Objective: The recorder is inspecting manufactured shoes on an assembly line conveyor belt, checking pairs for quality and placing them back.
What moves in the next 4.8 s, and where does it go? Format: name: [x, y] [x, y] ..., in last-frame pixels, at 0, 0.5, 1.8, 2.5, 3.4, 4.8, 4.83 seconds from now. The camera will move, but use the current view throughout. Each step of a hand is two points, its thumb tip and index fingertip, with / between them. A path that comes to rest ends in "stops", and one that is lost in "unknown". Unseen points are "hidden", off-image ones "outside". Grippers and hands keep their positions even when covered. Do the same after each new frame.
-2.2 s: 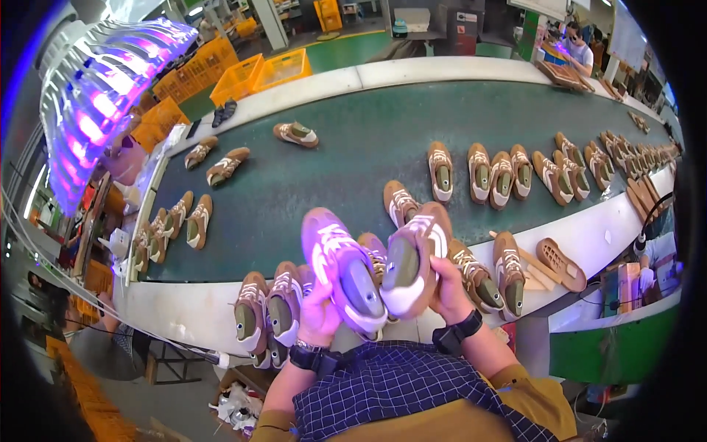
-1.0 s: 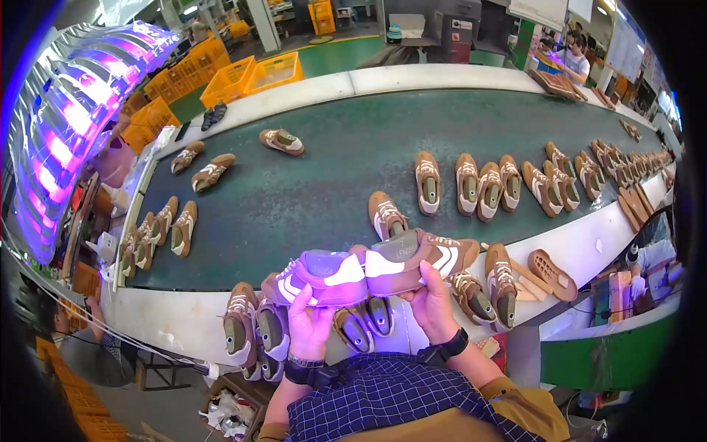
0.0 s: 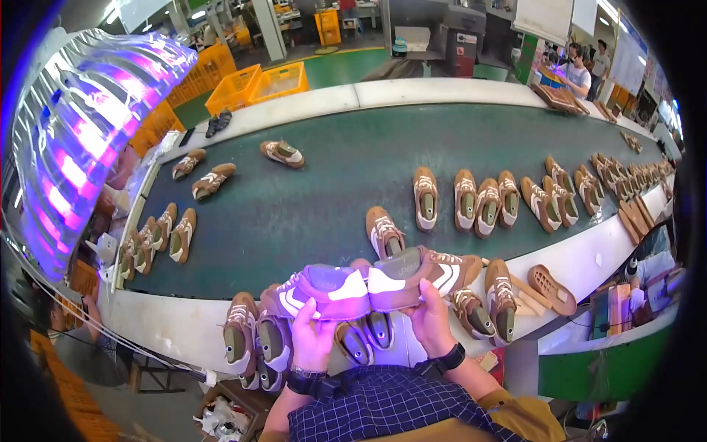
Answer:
brown sneaker with white stripes: [320, 293] [311, 297] [252, 234] stops
brown sneaker with white stripes: [423, 277] [427, 278] [356, 148] [310, 137] stops
brown sneaker with white stripes: [384, 233] [384, 233] [384, 233] [385, 230] [334, 286] [316, 286] [317, 286]
brown sneaker with white stripes: [425, 198] [425, 198] [425, 198] [425, 198] [435, 219] [432, 265] [433, 265]
left hand: [311, 301]/[317, 285] [314, 306]/[307, 285] [310, 303]/[318, 298] [342, 283]/[345, 272] [315, 305]/[340, 292] [296, 295]/[301, 272] [298, 294]/[303, 272]
right hand: [426, 282]/[412, 275] [427, 289]/[422, 275] [388, 188]/[384, 192] [393, 260]/[390, 251] [455, 257]/[437, 236] [447, 261]/[430, 248] [448, 262]/[431, 249]

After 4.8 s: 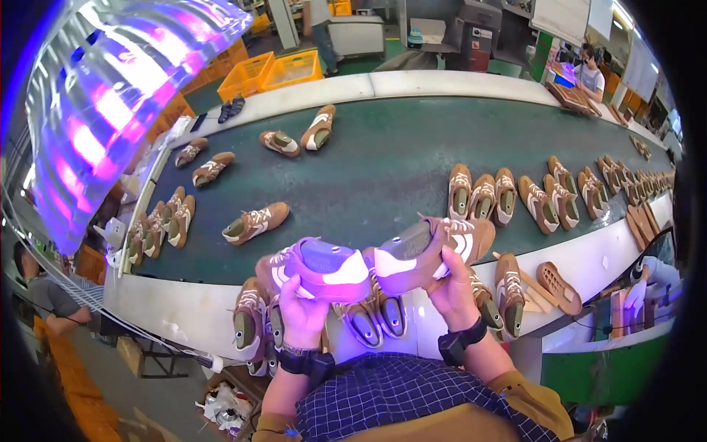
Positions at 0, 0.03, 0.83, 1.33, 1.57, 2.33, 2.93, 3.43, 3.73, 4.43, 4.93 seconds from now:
brown sneaker with white stripes: [315, 271] [316, 271] [322, 274] [326, 274] [326, 275] [336, 275] [296, 225] stops
brown sneaker with white stripes: [431, 253] [432, 253] [434, 260] [435, 262] [436, 263] [439, 275] [403, 209] [361, 124] [331, 125] stops
brown sneaker with white stripes: [460, 191] [460, 191] [460, 191] [460, 191] [460, 191] [460, 191] [460, 191] [453, 186] [450, 189] [436, 220] [429, 225]
brown sneaker with white stripes: [389, 309] [389, 309] [389, 309] [389, 309] [389, 309] [389, 309] [389, 309] [389, 309] [385, 297] [435, 293] [384, 270]
left hand: [295, 278]/[302, 256] [297, 278]/[303, 257] [307, 279]/[313, 261] [310, 278]/[317, 262] [312, 278]/[318, 263] [318, 268]/[323, 252] [324, 281]/[332, 281] [346, 283]/[353, 281] [368, 262]/[362, 264] [446, 297]/[427, 292] [373, 278]/[393, 274]
right hand: [447, 250]/[431, 237] [448, 251]/[432, 238] [450, 254]/[433, 245] [452, 257]/[436, 247] [451, 259]/[435, 251] [457, 272]/[440, 260] [427, 188]/[408, 187] [442, 199]/[456, 197] [439, 209]/[455, 206] [443, 228]/[448, 226] [428, 245]/[438, 233]

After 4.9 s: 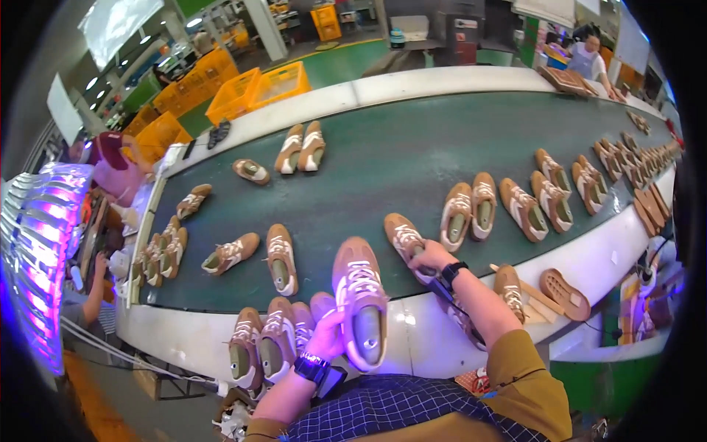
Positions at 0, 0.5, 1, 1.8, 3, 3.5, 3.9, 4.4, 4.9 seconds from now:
brown sneaker with white stripes: [411, 245] [405, 253] [342, 297] [416, 285] [422, 288] [426, 286] [420, 309] [381, 191] [346, 138]
brown sneaker with white stripes: [360, 301] [319, 320] [310, 319] [310, 305] [317, 304] [312, 308] [301, 256] [297, 234] [297, 234]
brown sneaker with white stripes: [455, 215] [455, 215] [455, 215] [455, 215] [455, 215] [455, 215] [455, 215] [455, 215] [441, 213]
left hand: [345, 312]/[370, 304] [300, 341]/[333, 320] [298, 348]/[318, 321] [286, 314]/[295, 293] [297, 311]/[309, 296] [299, 314]/[305, 298] [281, 264]/[298, 253] [303, 302]/[315, 299] [329, 302]/[341, 300]
right hand: [413, 265]/[425, 250] [424, 285]/[413, 260] [383, 354]/[389, 307] [427, 285]/[415, 265] [428, 288]/[418, 273] [430, 292]/[423, 275] [433, 311]/[414, 304] [399, 189]/[384, 187] [426, 237]/[446, 237]

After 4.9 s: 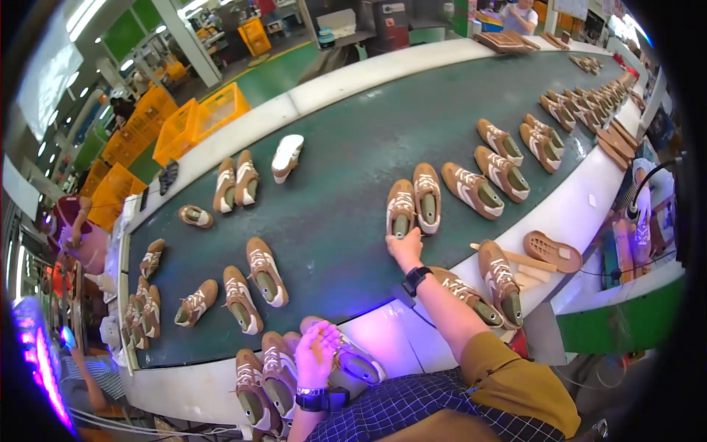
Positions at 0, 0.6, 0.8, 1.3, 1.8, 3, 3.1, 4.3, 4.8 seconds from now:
brown sneaker with white stripes: [287, 157] [270, 157] stops
brown sneaker with white stripes: [400, 211] [318, 317] [311, 337] [318, 346] [316, 388] [331, 376] [330, 372] [354, 343] [355, 337]
brown sneaker with white stripes: [428, 198] [428, 198] [425, 192] [430, 220] [366, 352] [436, 302] [437, 299] [457, 287] [457, 282]
left hand: [312, 330]/[324, 324] [305, 324]/[321, 309] [295, 350]/[312, 332] [308, 364]/[340, 332] [313, 387]/[334, 354] [310, 360]/[315, 331] [309, 358]/[314, 330] [331, 338]/[336, 316] [332, 334]/[339, 313]
right hand: [391, 237]/[411, 231] [384, 271]/[387, 252] [414, 207]/[433, 194] [447, 237]/[426, 226] [406, 387]/[402, 336] [451, 297]/[424, 279] [453, 292]/[428, 275] [457, 283]/[439, 275] [457, 280]/[438, 277]

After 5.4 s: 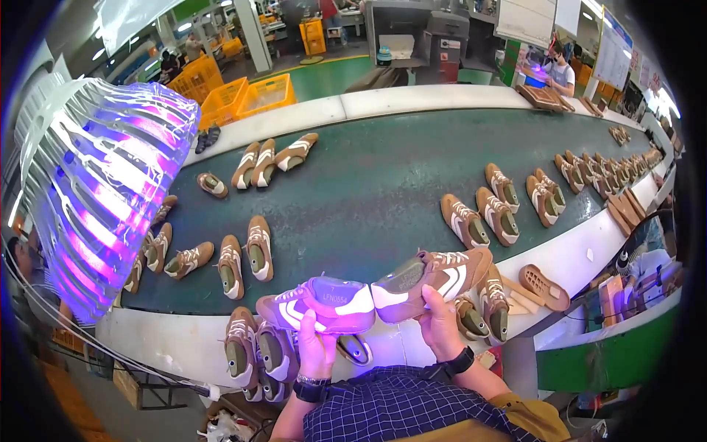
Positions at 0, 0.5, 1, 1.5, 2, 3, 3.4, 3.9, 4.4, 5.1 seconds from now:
brown sneaker with white stripes: [317, 306] [366, 322] [439, 348] stops
brown sneaker with white stripes: [431, 283] [435, 302] [442, 323] [442, 319] [425, 316] [409, 327] [407, 321] [405, 312] [454, 289] [447, 282]
brown sneaker with white stripes: [241, 347] [241, 347] [241, 347] [241, 347] [252, 348] [223, 351] [232, 354] stops
brown sneaker with white stripes: hidden [247, 383] [247, 383] [247, 383] [247, 383] [247, 383] [243, 370] [280, 360] [443, 298] [350, 311]
left hand: [309, 310]/[315, 294] [354, 320]/[364, 305] [359, 345]/[336, 339] [363, 351]/[337, 330] [255, 362]/[233, 355] [251, 379]/[235, 372] [253, 384]/[249, 371] [306, 382]/[277, 334] [404, 348]/[371, 280] [326, 312]/[324, 292]
right hand: [429, 289]/[422, 277] [451, 299]/[430, 293] [457, 328]/[439, 323] [457, 324]/[439, 318] [442, 316]/[420, 310] [422, 329]/[403, 323] [423, 335]/[403, 319] [430, 326]/[395, 304] [472, 300]/[439, 283] [460, 282]/[443, 269]

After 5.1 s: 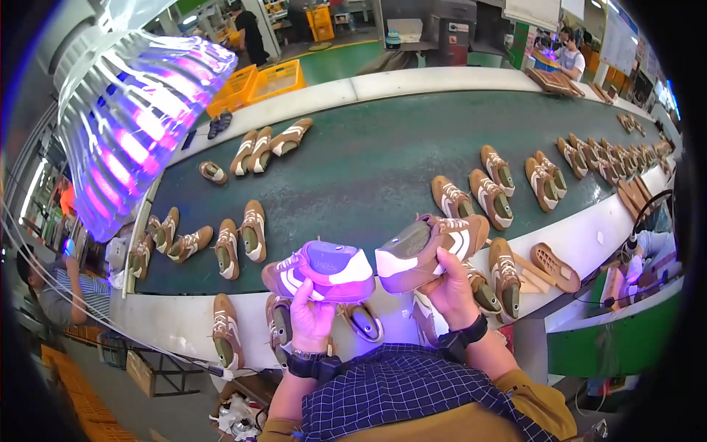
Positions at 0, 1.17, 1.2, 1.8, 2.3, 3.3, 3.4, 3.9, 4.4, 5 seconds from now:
brown sneaker with white stripes: [430, 252] [432, 262] [432, 262] [437, 259] [433, 273] [412, 285] [413, 284] [422, 276] [410, 268] [427, 261]
brown sneaker with white stripes: [320, 273] [330, 276] [330, 276] [327, 275] [259, 308] [260, 335] stops
brown sneaker with white stripes: hidden hidden hidden hidden hidden [292, 327] [291, 330] [258, 342] [353, 266] [368, 273]
brown sneaker with white stripes: [279, 326] [279, 326] [279, 326] [279, 326] [279, 326] [279, 326] [279, 326] [302, 301] [294, 294] [294, 294]
left hand: [308, 281]/[308, 262] [317, 280]/[322, 266] [318, 281]/[322, 266] [320, 281]/[324, 266] [241, 316]/[252, 296] [311, 353]/[284, 340] [304, 353]/[283, 337] [259, 378]/[250, 351] [349, 326]/[325, 264] [348, 298]/[352, 260]
right hand: [442, 252]/[427, 239] [440, 260]/[426, 253] [439, 260]/[426, 253] [439, 260]/[429, 252] [453, 262]/[431, 253] [427, 272]/[407, 264] [429, 272]/[409, 264] [438, 269]/[419, 261] [429, 282]/[400, 267] [448, 266]/[420, 262]

